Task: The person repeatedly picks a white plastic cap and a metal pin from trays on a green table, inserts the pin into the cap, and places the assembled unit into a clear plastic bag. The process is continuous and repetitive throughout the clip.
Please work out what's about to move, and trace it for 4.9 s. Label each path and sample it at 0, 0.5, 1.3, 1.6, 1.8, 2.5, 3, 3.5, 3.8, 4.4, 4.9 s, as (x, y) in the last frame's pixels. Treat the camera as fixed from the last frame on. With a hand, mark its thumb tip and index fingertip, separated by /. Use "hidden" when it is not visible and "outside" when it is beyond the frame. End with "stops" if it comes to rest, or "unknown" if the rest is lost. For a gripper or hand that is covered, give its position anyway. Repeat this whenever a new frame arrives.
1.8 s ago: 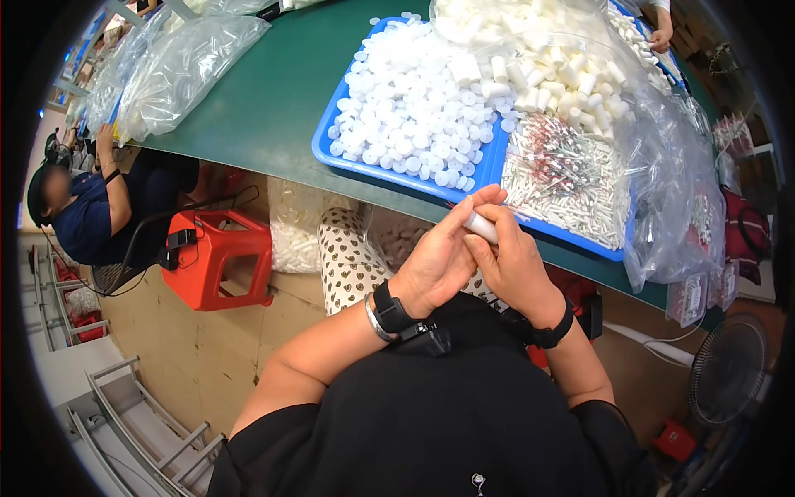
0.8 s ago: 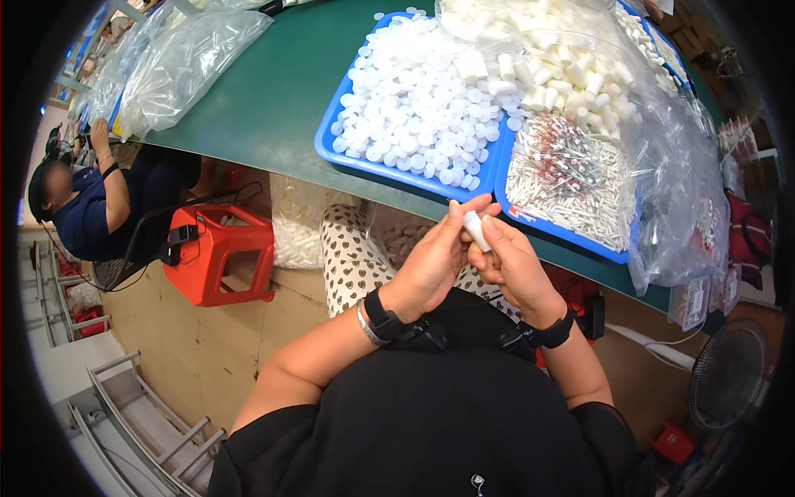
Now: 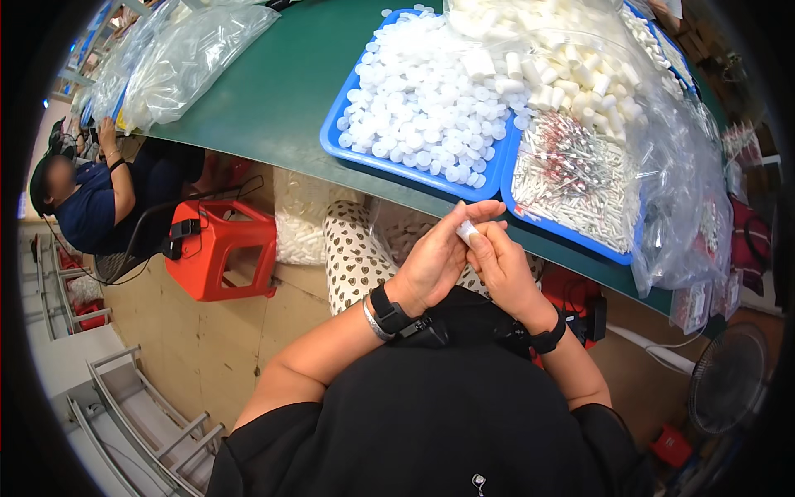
white assembled plastic unit: (468, 232) (446, 242) hidden hidden hidden hidden hidden hidden hidden hidden hidden
white round plastic cap: hidden hidden hidden hidden hidden (500, 189) (501, 192) (516, 206) (513, 207) (504, 206) (504, 197)
thin metal pin with white tip: hidden hidden hidden hidden hidden (589, 165) (528, 217) (526, 212) (519, 211) (519, 229) (524, 213)
left hand: (462, 204)/(499, 208) (427, 179)/(438, 167) (469, 162)/(476, 153) (470, 150)/(475, 143) (480, 150)/(482, 142) (485, 175)/(508, 188) (483, 178)/(509, 191) (507, 204)/(522, 210) (503, 203)/(519, 210) (492, 195)/(510, 199) (494, 190)/(508, 188)
right hand: (474, 235)/(467, 241) (448, 255)/(456, 228) (556, 157)/(558, 150) (582, 150)/(585, 142) (588, 148)/(592, 138) (581, 171)/(588, 165) (534, 223)/(544, 222) (527, 222)/(532, 223) (522, 220)/(527, 220) (589, 218)/(591, 211) (563, 231)/(567, 227)

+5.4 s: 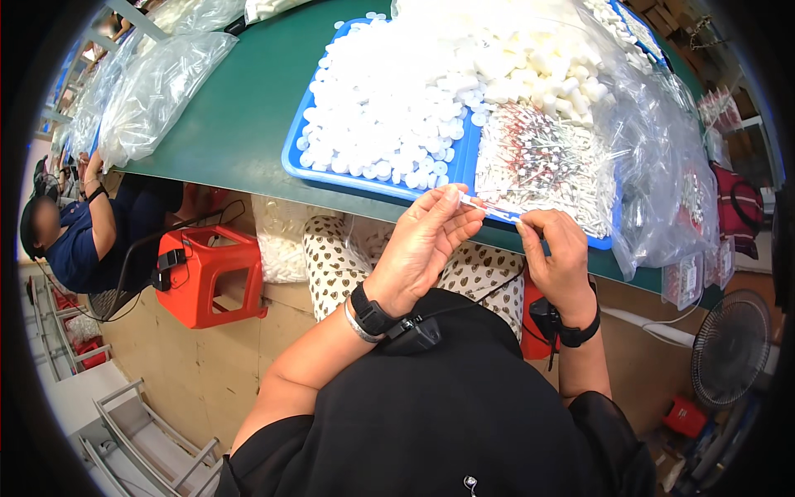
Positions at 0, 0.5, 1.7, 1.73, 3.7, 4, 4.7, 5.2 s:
white round plastic cap: (462, 198) (478, 207) (471, 213) (469, 212) (455, 222) (451, 221) (463, 232) (456, 228)
thin metal pin with white tip: (488, 211) (496, 217) (488, 235) (487, 235) (499, 239) (493, 228) hidden hidden
white foam cylinder: hidden hidden (563, 105) (565, 105) (481, 232) (477, 225) (481, 241) (465, 243)
left hand: (450, 189)/(463, 189) (468, 202)/(482, 194) (459, 205)/(477, 205) (457, 204)/(475, 204) (474, 215)/(486, 228) (473, 216)/(478, 215) (480, 236)/(499, 209) (457, 220)/(489, 206)
right hand: (522, 226)/(529, 223) (510, 227)/(511, 224) (568, 111)/(567, 97) (570, 111)/(569, 97) (550, 234)/(554, 208) (500, 250)/(504, 223) (475, 252)/(475, 231) (466, 248)/(468, 232)

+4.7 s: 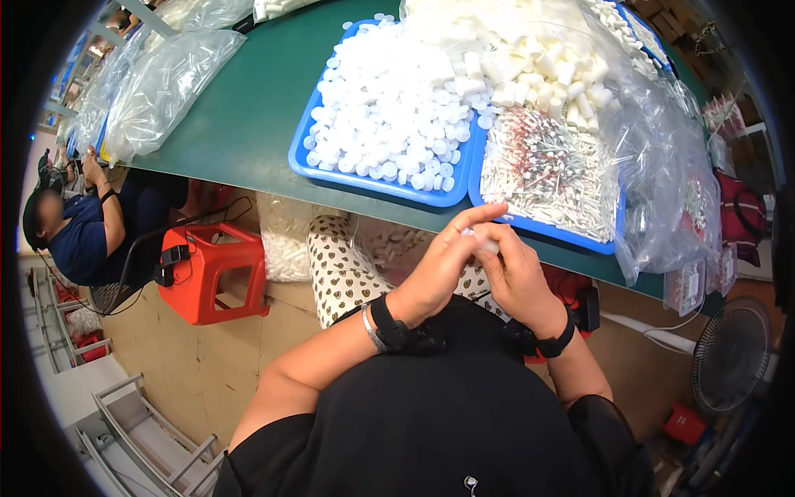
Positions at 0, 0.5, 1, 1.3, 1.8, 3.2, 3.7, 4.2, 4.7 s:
white round plastic cap: (467, 234) (460, 230) (453, 226) (449, 224) (449, 223) hidden hidden hidden hidden
white foam cylinder: (484, 244) (469, 245) (465, 243) (463, 230) (457, 234) hidden hidden hidden hidden
thin metal pin with white tip: hidden hidden hidden hidden hidden hidden (517, 206) (491, 213) (485, 223)
left hand: (484, 238)/(503, 211) (462, 222)/(493, 208) (452, 211)/(488, 208) (432, 201)/(476, 196) (426, 203)/(467, 197) (440, 184)/(440, 180) (445, 182)/(436, 173) (444, 182)/(459, 193) (444, 186)/(467, 194)
right hand: (479, 254)/(479, 233) (470, 249)/(472, 234) (463, 248)/(469, 230) (460, 236)/(465, 223) (471, 223)/(448, 237) (532, 186)/(534, 171) (515, 212)/(524, 209) (501, 226)/(506, 220) (496, 232)/(502, 230)

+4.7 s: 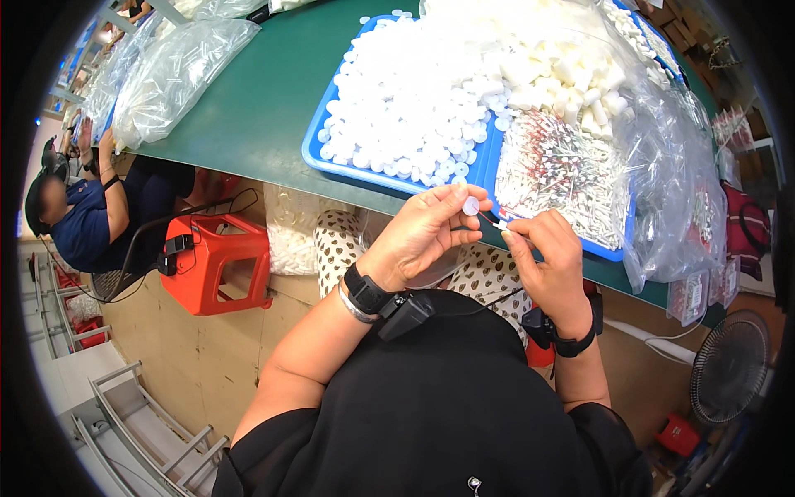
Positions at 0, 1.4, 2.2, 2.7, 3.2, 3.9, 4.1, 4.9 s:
white round plastic cap: (471, 206) (491, 216) (487, 198) (490, 203) (496, 214) (485, 217) (487, 215) (496, 236)
thin metal pin with white tip: (499, 225) (509, 238) (510, 215) (511, 218) (517, 234) (501, 241) (504, 240) (502, 267)
white foam cylinder: hidden hidden hidden hidden hidden (592, 138) (603, 140) (511, 258)
left hand: (461, 185)/(483, 195) (477, 201)/(496, 210) (478, 192)/(491, 187) (485, 202)/(495, 193) (486, 208)/(498, 203) (474, 206)/(493, 207) (475, 203)/(495, 205) (491, 225)/(507, 232)
right hand: (510, 235)/(516, 233) (576, 213)/(578, 204) (546, 232)/(544, 230) (532, 230)/(537, 227) (565, 180)/(556, 185) (597, 139)/(600, 128) (602, 145)/(606, 136) (514, 240)/(503, 241)

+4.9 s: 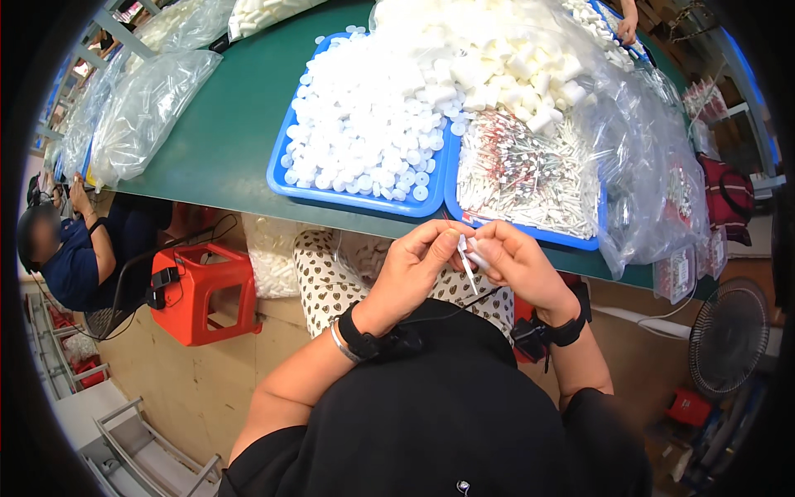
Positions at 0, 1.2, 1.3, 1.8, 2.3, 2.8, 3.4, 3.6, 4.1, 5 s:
white round plastic cap: (460, 241) (451, 242) (447, 241) (437, 236) (427, 230) (431, 240) (453, 245) (443, 242) hidden hidden
thin metal pin with white tip: (470, 271) (474, 282) (477, 277) (473, 252) (473, 233) hidden hidden hidden hidden hidden
white foam cylinder: (479, 261) (464, 263) (465, 260) (453, 243) (456, 234) (457, 240) (462, 252) (457, 244) (443, 242) (436, 235)
left hand: (453, 232)/(471, 236) (463, 253)/(468, 229) (459, 246)/(465, 235) (441, 222)/(459, 237) (446, 219)/(455, 221) (456, 239)/(456, 229) (455, 238)/(478, 212) (438, 225)/(471, 210) (430, 219)/(459, 208) (409, 220)/(450, 210)
right hand: (479, 243)/(469, 245) (547, 199)/(546, 193) (589, 168)/(587, 158) (590, 167)/(591, 148) (478, 260)/(484, 237) (474, 256)/(478, 236) (452, 261)/(452, 241) (455, 253)/(459, 232) (439, 255)/(444, 232) (438, 239)/(429, 242)

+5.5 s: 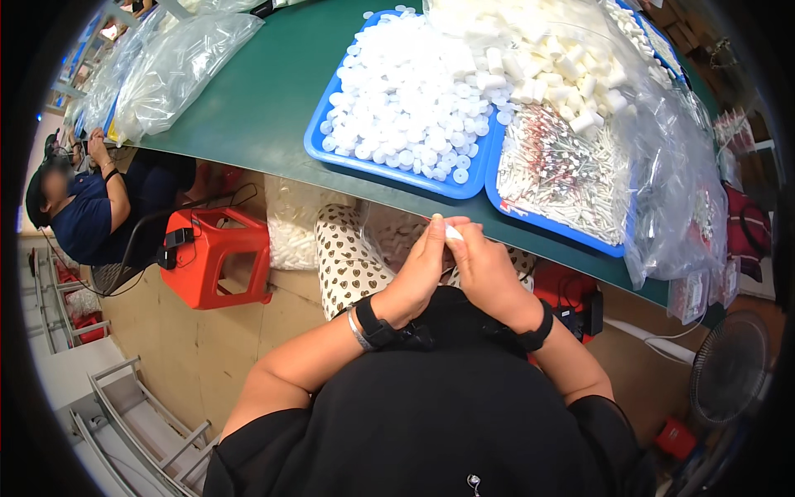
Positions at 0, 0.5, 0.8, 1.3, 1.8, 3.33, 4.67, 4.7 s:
white round plastic cap: hidden hidden hidden hidden (487, 195) (489, 210) (497, 206) (498, 207)
thin metal pin with white tip: hidden hidden hidden (541, 197) (513, 213) (492, 216) (508, 213) (509, 214)
left hand: (435, 213)/(471, 220) (395, 214)/(406, 219) (453, 188)/(457, 181) (463, 169)/(465, 163) (473, 182)/(488, 183) (478, 199)/(491, 199) (493, 209)/(504, 183) (494, 210)/(505, 186)
right hand: (450, 240)/(450, 233) (491, 219)/(505, 203) (539, 184)/(549, 183) (541, 205)/(550, 201) (527, 219)/(534, 215) (501, 219)/(505, 218) (518, 215)/(512, 210) (518, 214)/(509, 212)

